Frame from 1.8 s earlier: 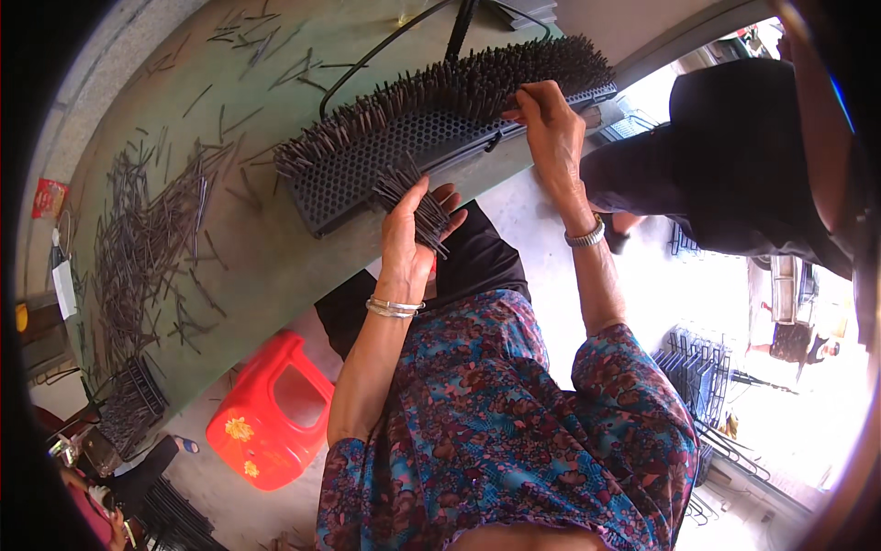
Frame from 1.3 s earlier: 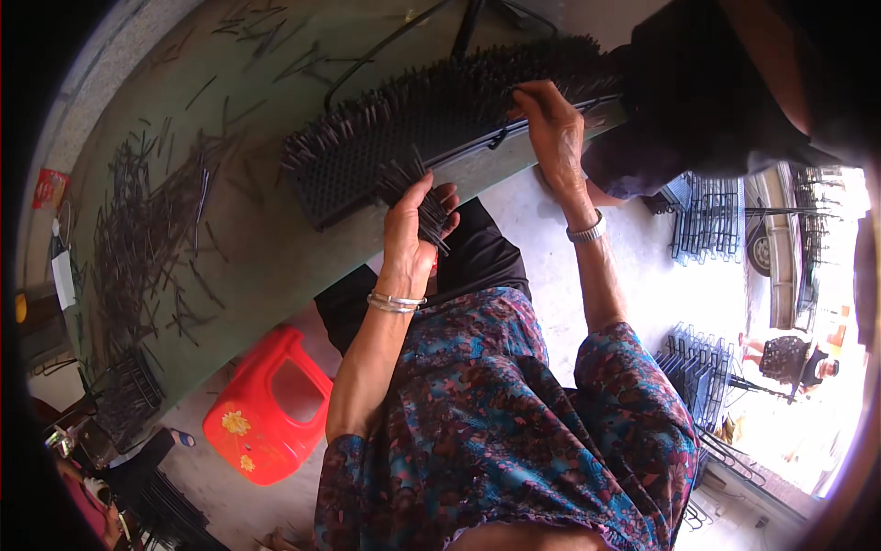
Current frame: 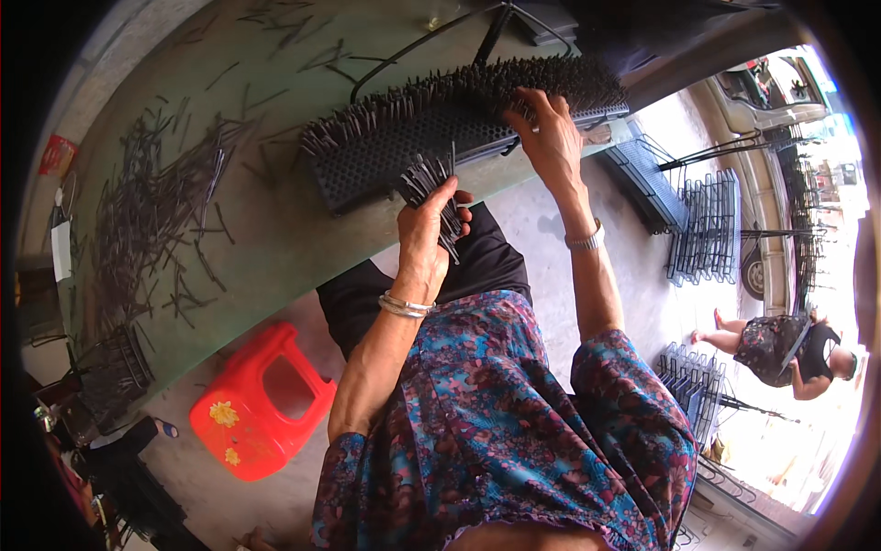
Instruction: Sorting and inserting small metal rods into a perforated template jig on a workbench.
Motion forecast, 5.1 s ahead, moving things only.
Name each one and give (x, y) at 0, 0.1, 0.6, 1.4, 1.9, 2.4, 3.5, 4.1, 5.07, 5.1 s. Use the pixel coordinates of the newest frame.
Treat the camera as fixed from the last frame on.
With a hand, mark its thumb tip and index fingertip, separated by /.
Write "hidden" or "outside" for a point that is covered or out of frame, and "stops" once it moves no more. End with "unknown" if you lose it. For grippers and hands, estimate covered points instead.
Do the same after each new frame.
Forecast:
few thin dark metal rods: hidden hidden hidden (460, 177) (488, 108) (486, 106) hidden hidden hidden hidden
right hand: (515, 113)/(519, 101) (493, 131)/(493, 118) (459, 162)/(459, 161) (465, 162)/(463, 161) (508, 84)/(507, 81) (505, 84)/(505, 80) (497, 93)/(496, 86) (500, 84)/(500, 79) (494, 79)/(496, 79) (493, 79)/(494, 78)

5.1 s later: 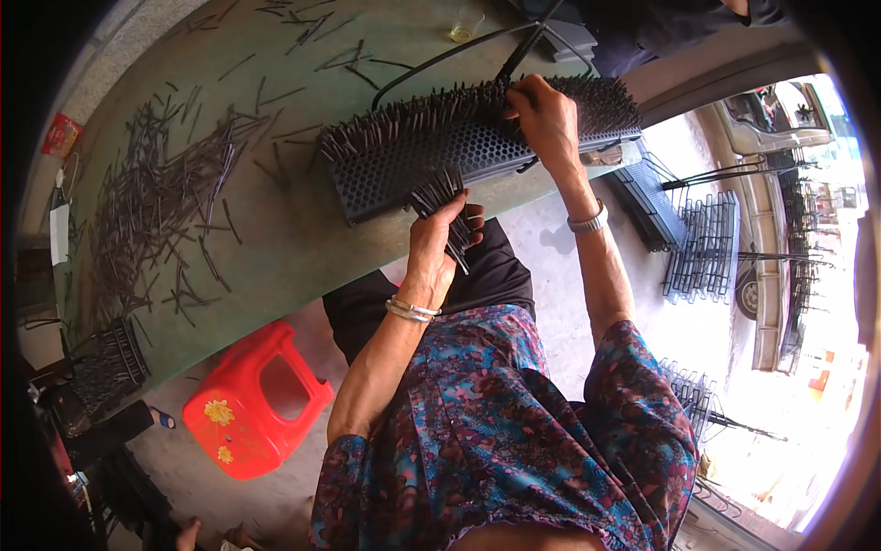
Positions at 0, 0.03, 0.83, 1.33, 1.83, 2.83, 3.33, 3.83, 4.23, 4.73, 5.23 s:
few thin dark metal rods: hidden hidden hidden hidden hidden (489, 188) (519, 128) (507, 122) hidden hidden hidden
right hand: (513, 96)/(514, 96) (512, 96)/(512, 95) (503, 104)/(505, 95) (501, 105)/(506, 94) (500, 97)/(502, 90) (503, 162)/(500, 158) (541, 106)/(544, 102) (525, 106)/(527, 101) (512, 111)/(515, 105) (508, 104)/(510, 97) (487, 173)/(485, 171)

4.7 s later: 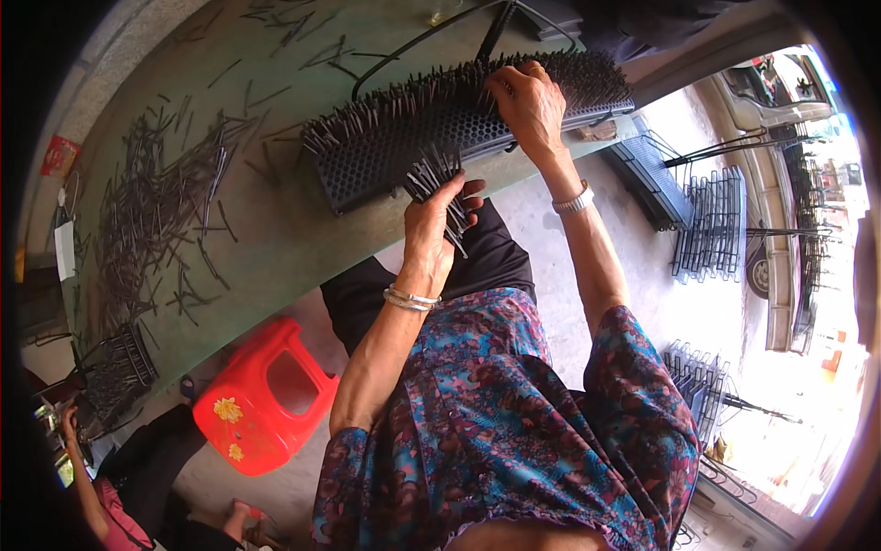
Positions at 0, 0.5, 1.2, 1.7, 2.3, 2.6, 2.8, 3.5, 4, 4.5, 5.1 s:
bundle of thin dark metal rods: (439, 193) (443, 199) (429, 199) (437, 196) (446, 198) (450, 202) (432, 203) (437, 200) (443, 205) (437, 199) (423, 209)
few thin dark metal rods: hidden (466, 169) (512, 120) hidden hidden hidden hidden hidden hidden hidden hidden
few thin dark metal rods: hidden hidden hidden hidden hidden (471, 173) (503, 152) hidden hidden hidden hidden
few thin dark metal rods: hidden hidden hidden hidden hidden hidden hidden hidden (460, 175) (465, 175) (490, 129)
left hand: (460, 176)/(461, 175) (462, 178)/(467, 178) (439, 177)/(447, 174) (454, 175)/(459, 173) (467, 179)/(473, 178) (472, 185)/(475, 185) (448, 181)/(453, 179) (455, 181)/(458, 183) (465, 183)/(468, 185) (458, 184)/(467, 196) (437, 181)/(445, 188)
right hand: (491, 85)/(493, 78) (473, 156)/(471, 154) (533, 104)/(535, 98) (515, 104)/(515, 96) (504, 105)/(507, 93) (485, 159)/(482, 154) (530, 136)/(531, 132) (529, 114)/(529, 107) (465, 160)/(466, 159) (469, 151)/(465, 152) (506, 111)/(503, 111)

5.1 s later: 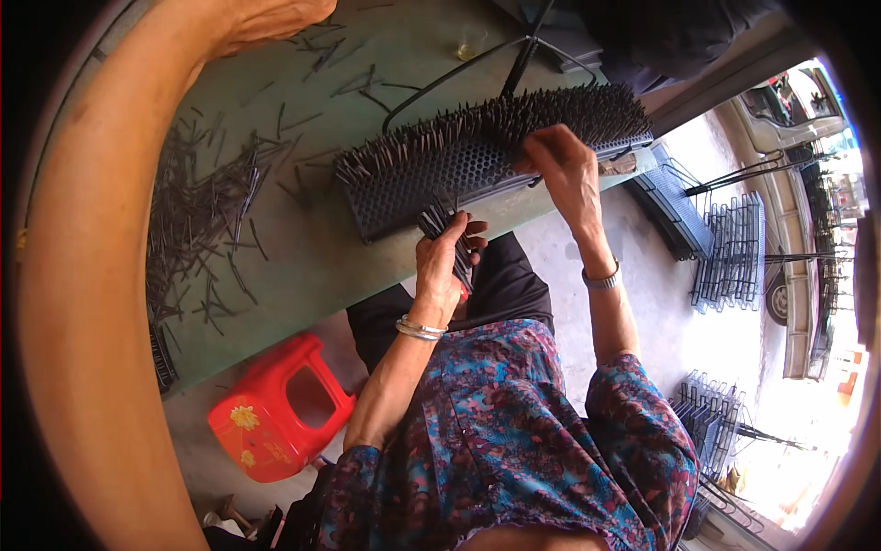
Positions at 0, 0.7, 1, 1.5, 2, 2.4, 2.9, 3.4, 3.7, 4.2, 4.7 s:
right hand: (527, 146)/(525, 145) (519, 113)/(522, 110) (505, 110)/(507, 107) (503, 106)/(505, 103) (502, 105)/(501, 100) (499, 108)/(499, 103) (493, 104)/(494, 99) (503, 104)/(504, 101) (503, 104)/(503, 100) (503, 106)/(503, 102) (513, 121)/(512, 116)

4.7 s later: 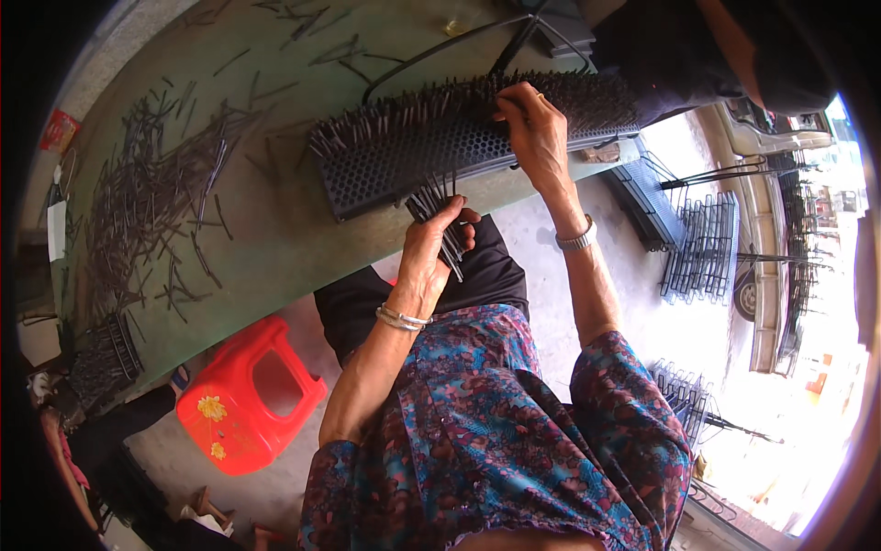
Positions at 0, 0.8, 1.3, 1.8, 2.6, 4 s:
bundle of thin dark metal rods: (438, 220) (436, 219) (431, 200) (431, 208) (421, 228) (428, 215)
few thin dark metal rods: hidden hidden (478, 161) (474, 171) (492, 117) hidden
left hand: (457, 198)/(462, 202) (457, 197)/(461, 202) (452, 174)/(456, 173) (460, 187)/(462, 190) (443, 207)/(449, 217) (448, 188)/(453, 196)
right hand: (504, 102)/(502, 96) (496, 84)/(493, 81) (508, 120)/(502, 123) (504, 130)/(495, 133) (507, 94)/(509, 89) (494, 131)/(490, 134)

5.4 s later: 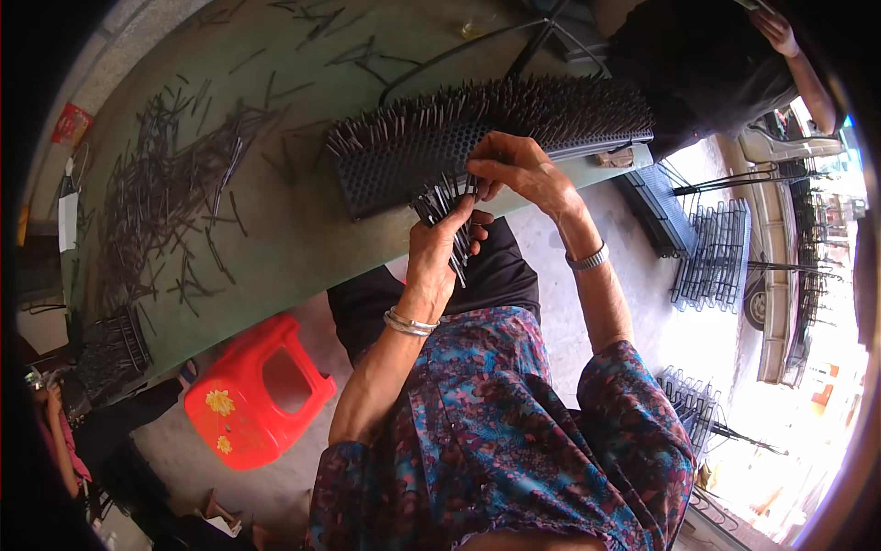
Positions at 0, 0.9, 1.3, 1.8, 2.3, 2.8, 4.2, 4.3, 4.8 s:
few thin dark metal rods: (475, 186) (497, 118) hidden hidden hidden hidden hidden hidden hidden
few thin dark metal rods: hidden hidden hidden hidden (469, 188) (517, 135) hidden hidden hidden
right hand: (474, 164)/(473, 167) (511, 98)/(516, 98) (503, 87)/(507, 87) (486, 107)/(490, 97) (472, 172)/(469, 171) (542, 112)/(540, 109) (502, 111)/(504, 100) (499, 122)/(500, 111) (479, 169)/(472, 170)

